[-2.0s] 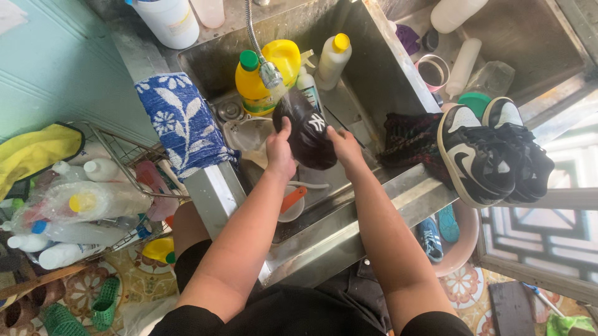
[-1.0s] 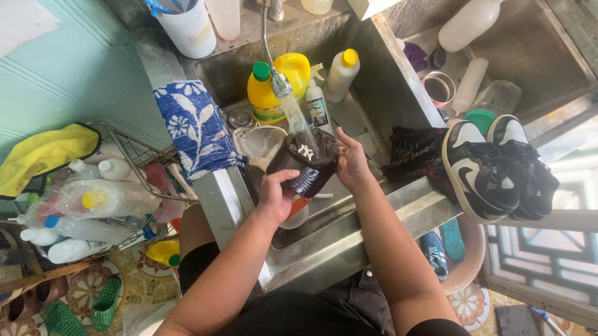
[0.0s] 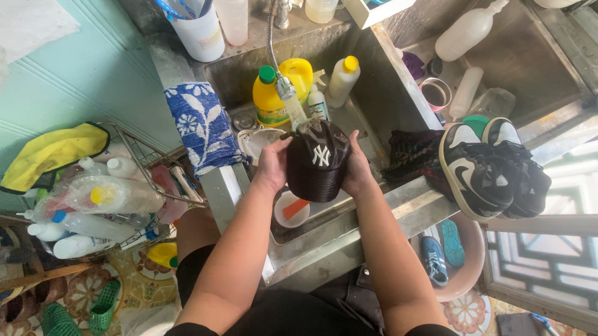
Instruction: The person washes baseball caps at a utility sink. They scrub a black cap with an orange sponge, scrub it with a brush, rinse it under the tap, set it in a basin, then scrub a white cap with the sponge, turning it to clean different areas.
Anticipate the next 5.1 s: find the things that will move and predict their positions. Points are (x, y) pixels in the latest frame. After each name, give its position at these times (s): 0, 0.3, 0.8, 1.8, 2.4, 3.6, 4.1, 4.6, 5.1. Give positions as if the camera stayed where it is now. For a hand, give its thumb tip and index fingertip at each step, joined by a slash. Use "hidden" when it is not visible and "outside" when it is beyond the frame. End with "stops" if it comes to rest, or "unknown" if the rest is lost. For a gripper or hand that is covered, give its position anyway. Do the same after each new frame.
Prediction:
black baseball cap: (317, 161) (313, 150) (310, 158) (320, 153) (312, 154) (326, 152) (326, 167) (360, 169) (447, 165)
left hand: (289, 135)/(299, 131) (281, 132)/(290, 125) (273, 129)/(289, 130) (297, 129)/(306, 125) (295, 127)/(305, 126) (297, 149)/(295, 123) (300, 155)/(306, 134) (332, 151)/(335, 150) (328, 161)/(332, 156)
right hand: (355, 130)/(322, 135) (345, 129)/(325, 133) (341, 126)/(319, 136) (350, 125)/(336, 128) (314, 142)/(324, 136) (337, 136)/(313, 142) (351, 171)/(342, 170) (396, 190)/(396, 166) (469, 226)/(473, 201)

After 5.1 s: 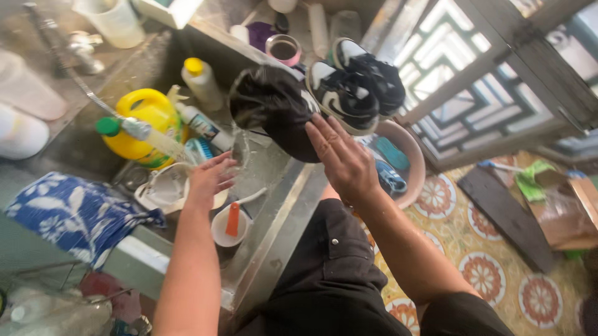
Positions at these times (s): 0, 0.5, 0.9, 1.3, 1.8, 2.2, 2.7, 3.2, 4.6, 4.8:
black baseball cap: (274, 107) (498, 133) (410, 174) (357, 171) (357, 171) (357, 171) hidden hidden hidden hidden
white baseball cap: (170, 188) (170, 188) (170, 188) (170, 188) (170, 188) (170, 188) (184, 184) (187, 179) (178, 181) (135, 193)
metal tap handle: (85, 49) (85, 49) (85, 49) (85, 49) (85, 49) (85, 49) (85, 49) (76, 50) (52, 68) (52, 68)
left hand: (226, 161)/(228, 154) (236, 185)/(232, 173) (321, 221)/(285, 169) (317, 220)/(286, 167) (331, 211)/(290, 159) (214, 183)/(214, 180) (197, 189)/(201, 199) (197, 179)/(188, 179) (153, 212)/(170, 184) (99, 237)/(113, 186)
right hand: (331, 143)/(314, 123) (514, 176)/(527, 159) (426, 185)/(427, 174) (348, 204)/(350, 189) (374, 182)/(374, 177) (239, 169)/(236, 160) (184, 119)/(177, 106) (66, 35)/(63, 20) (202, 132)/(200, 147) (224, 163)/(231, 156)

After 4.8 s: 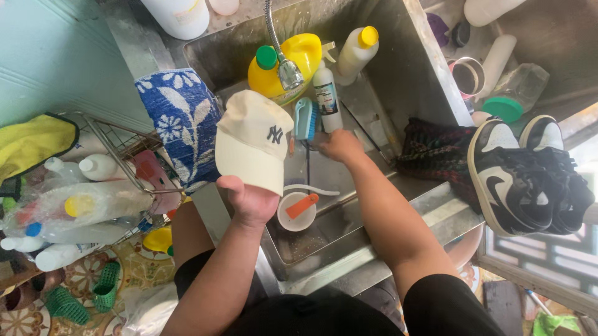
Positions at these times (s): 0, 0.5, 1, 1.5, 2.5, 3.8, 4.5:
white baseball cap: (253, 141) (260, 133) (265, 139) (249, 125) (299, 157) (335, 192) (337, 191)
orange scrub brush: (301, 206) (301, 206) (301, 206) (301, 206) hidden (314, 245) (326, 229)
left hand: (222, 186)/(245, 127) (196, 168)/(245, 118) (198, 172)/(254, 123) (206, 164)/(230, 113) (296, 215)/(303, 197) (316, 241)/(330, 215) (318, 243)/(335, 214)
right hand: (321, 143)/(329, 140) (279, 196)/(269, 184) (287, 176)/(281, 166) (318, 165)/(319, 155) (294, 207)/(291, 200) (335, 234)/(336, 211) (336, 230)/(341, 208)

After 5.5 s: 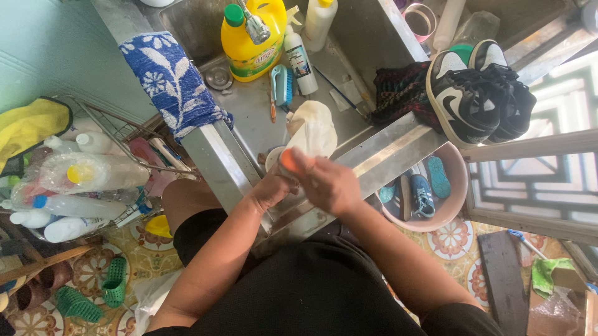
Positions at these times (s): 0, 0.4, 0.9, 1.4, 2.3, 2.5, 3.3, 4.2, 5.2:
white baseball cap: (311, 133) (308, 135) (309, 139) (300, 136) (288, 132) (287, 133) (285, 132) (288, 133) (298, 132)
orange scrub brush: (290, 161) (310, 142) (305, 140) (298, 159) (267, 167) (297, 136) (305, 135) (288, 164) (287, 176)
left hand: (298, 186)/(309, 162) (298, 186)/(310, 161) (293, 183)/(304, 156) (282, 165)/(292, 146) (244, 131)/(282, 122) (245, 130)/(282, 121) (255, 141)/(280, 124) (254, 143)/(277, 125) (265, 151)/(290, 126)
right hand: (308, 159)/(305, 134) (312, 156)/(309, 129) (310, 157)/(311, 129) (308, 162)/(308, 138) (287, 165)/(282, 139) (290, 161)/(287, 135) (297, 161)/(296, 134) (300, 169)/(297, 142) (311, 170)/(306, 144)

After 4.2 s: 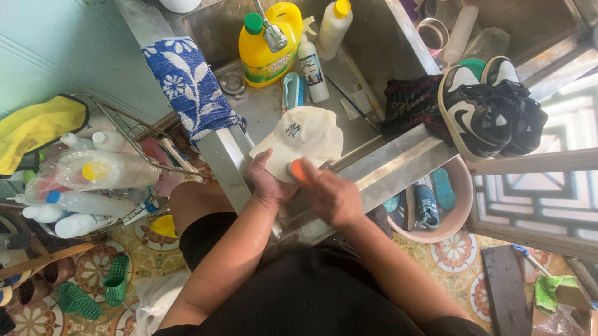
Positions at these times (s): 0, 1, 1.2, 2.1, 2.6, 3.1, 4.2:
orange scrub brush: (300, 171) (299, 182) (338, 145) (299, 181) (318, 156) (299, 170) (296, 176)
left hand: (267, 149)/(290, 132) (278, 157)/(303, 134) (281, 159)/(305, 134) (268, 144)/(302, 134) (284, 146)/(305, 137) (274, 135)/(306, 128) (273, 137)/(303, 128)
right hand: (313, 177)/(311, 149) (323, 178)/(320, 152) (330, 167)/(334, 143) (315, 185)/(308, 159) (316, 175)/(313, 149) (316, 175)/(313, 150) (314, 179)/(310, 156)

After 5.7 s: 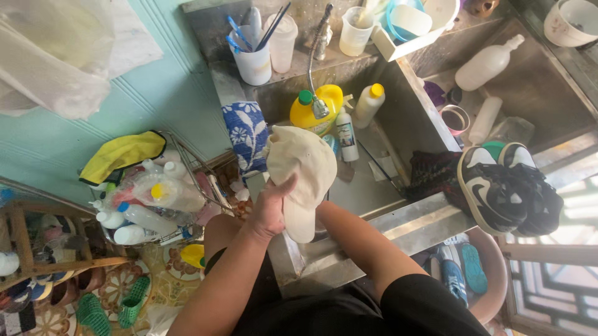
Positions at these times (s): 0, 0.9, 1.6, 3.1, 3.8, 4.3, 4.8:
white baseball cap: (301, 173) (326, 196) (325, 191) (329, 204) (319, 174) (311, 170) (303, 180)
orange scrub brush: hidden (344, 194) (334, 204) (372, 201) (395, 191) (380, 189) (367, 187)
left hand: (291, 175)/(304, 162) (312, 181)/(339, 187) (311, 189)/(339, 187) (300, 189)/(334, 186) (289, 180)/(317, 166) (257, 166)/(302, 150) (286, 178)/(310, 165)
right hand: (290, 202)/(279, 194) (347, 214)/(350, 189) (346, 218)/(348, 191) (360, 223)/(366, 199) (381, 203)/(389, 181) (288, 197)/(275, 186) (368, 209)/(368, 175)

